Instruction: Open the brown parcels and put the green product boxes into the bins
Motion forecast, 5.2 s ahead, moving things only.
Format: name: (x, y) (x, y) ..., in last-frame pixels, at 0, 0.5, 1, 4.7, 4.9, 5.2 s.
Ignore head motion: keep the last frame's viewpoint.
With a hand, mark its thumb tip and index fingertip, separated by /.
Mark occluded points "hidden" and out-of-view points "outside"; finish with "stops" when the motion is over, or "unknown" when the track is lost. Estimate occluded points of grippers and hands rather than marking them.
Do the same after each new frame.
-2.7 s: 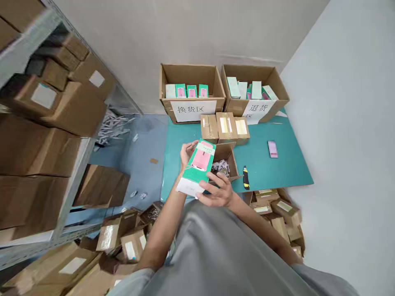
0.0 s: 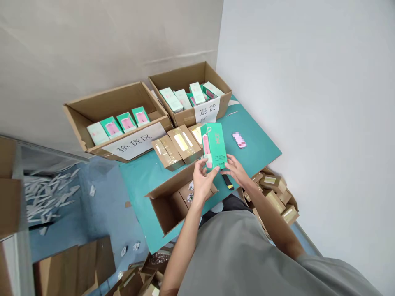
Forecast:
green product box: (214, 146) (221, 100) (212, 73) hidden hidden (215, 85)
left hand: (219, 166)/(208, 160) (227, 112)/(219, 112) (222, 89)/(216, 87) unknown
right hand: (224, 162)/(223, 155) (230, 110)/(225, 111) (221, 80)/(216, 83) outside outside (173, 233)/(179, 229)

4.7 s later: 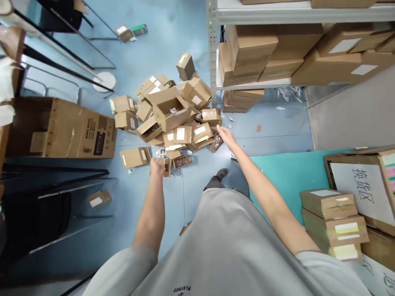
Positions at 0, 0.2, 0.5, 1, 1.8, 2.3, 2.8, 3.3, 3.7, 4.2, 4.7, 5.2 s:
long brown parcel with white label: (343, 229) (343, 229) (343, 229) (343, 229) (337, 222) (306, 224) (285, 209) (284, 210) (275, 203) (278, 205) (272, 202) (281, 208)
right hand: (216, 124)/(214, 130) (231, 152)/(230, 158) (262, 182)/(259, 185) (299, 231)/(296, 231) (316, 231)/(313, 225) (289, 236)/(287, 229) (288, 232)/(292, 235) unknown

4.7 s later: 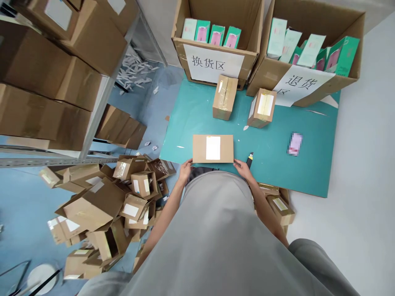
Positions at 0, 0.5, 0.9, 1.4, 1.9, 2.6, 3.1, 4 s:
left hand: (193, 162)/(195, 157) (193, 152)/(193, 152) (190, 151)/(193, 151) (198, 162)/(198, 155) (196, 153)/(196, 156) (195, 165)/(196, 163) (190, 149)/(191, 149) (195, 159)/(195, 155)
right hand: (231, 161)/(229, 159) (235, 153)/(233, 152) (236, 150)/(233, 152) (229, 161)/(229, 155) (231, 152)/(230, 154) (230, 163)/(230, 162) (233, 152)/(231, 155) (231, 158)/(231, 157)

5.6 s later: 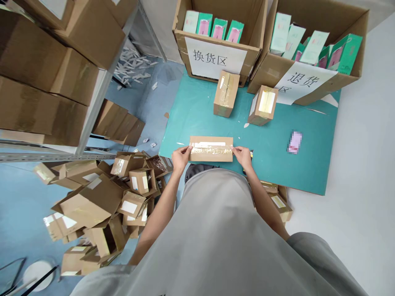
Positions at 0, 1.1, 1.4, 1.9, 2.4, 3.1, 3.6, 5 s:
long brown parcel with white label: (211, 149) (229, 146) (214, 146) (194, 146) (192, 144) (217, 137) (215, 144) (236, 146)
left hand: (190, 146)/(191, 147) (236, 165)/(237, 151) (196, 148)/(195, 143) (172, 145)/(175, 146) (173, 149)/(174, 149) (197, 153)/(197, 149) (192, 137)/(195, 138) (245, 156)/(244, 153)
right hand: (229, 145)/(229, 150) (249, 149)/(247, 154) (232, 146)/(235, 150) (181, 158)/(180, 151) (174, 161)/(172, 148) (234, 153)/(236, 151) unknown

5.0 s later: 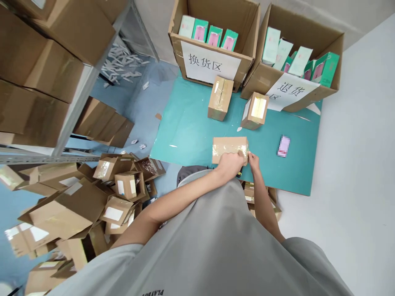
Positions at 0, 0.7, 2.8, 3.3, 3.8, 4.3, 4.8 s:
long brown parcel with white label: (230, 150) (206, 147) (204, 153) (204, 151) (206, 152) (223, 149) (222, 150)
brown parcel with clear tape: (220, 98) (220, 98) hidden (233, 98) stops
brown parcel with yellowish taped label: (256, 110) (256, 110) (251, 103) stops
yellow and black utility knife: (239, 173) (239, 173) (239, 173) (240, 163) (233, 148) (249, 151) (215, 148)
left hand: (239, 160)/(238, 157) (186, 150)/(186, 143) unknown
right hand: (249, 149)/(249, 157) (223, 147)/(225, 150) (245, 115)/(250, 115) (236, 162)/(242, 161) (229, 138)/(229, 142) (248, 144)/(246, 145) (217, 150)/(217, 149)

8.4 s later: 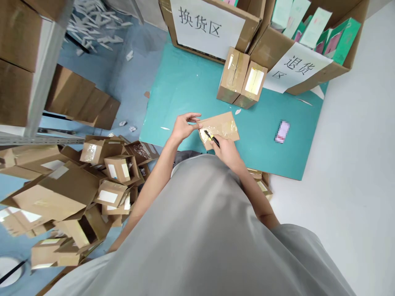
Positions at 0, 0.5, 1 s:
yellow and black utility knife: (214, 140) (205, 137) (205, 146)
right hand: (213, 141)/(210, 140) (205, 139)/(203, 140) (209, 153)/(208, 153)

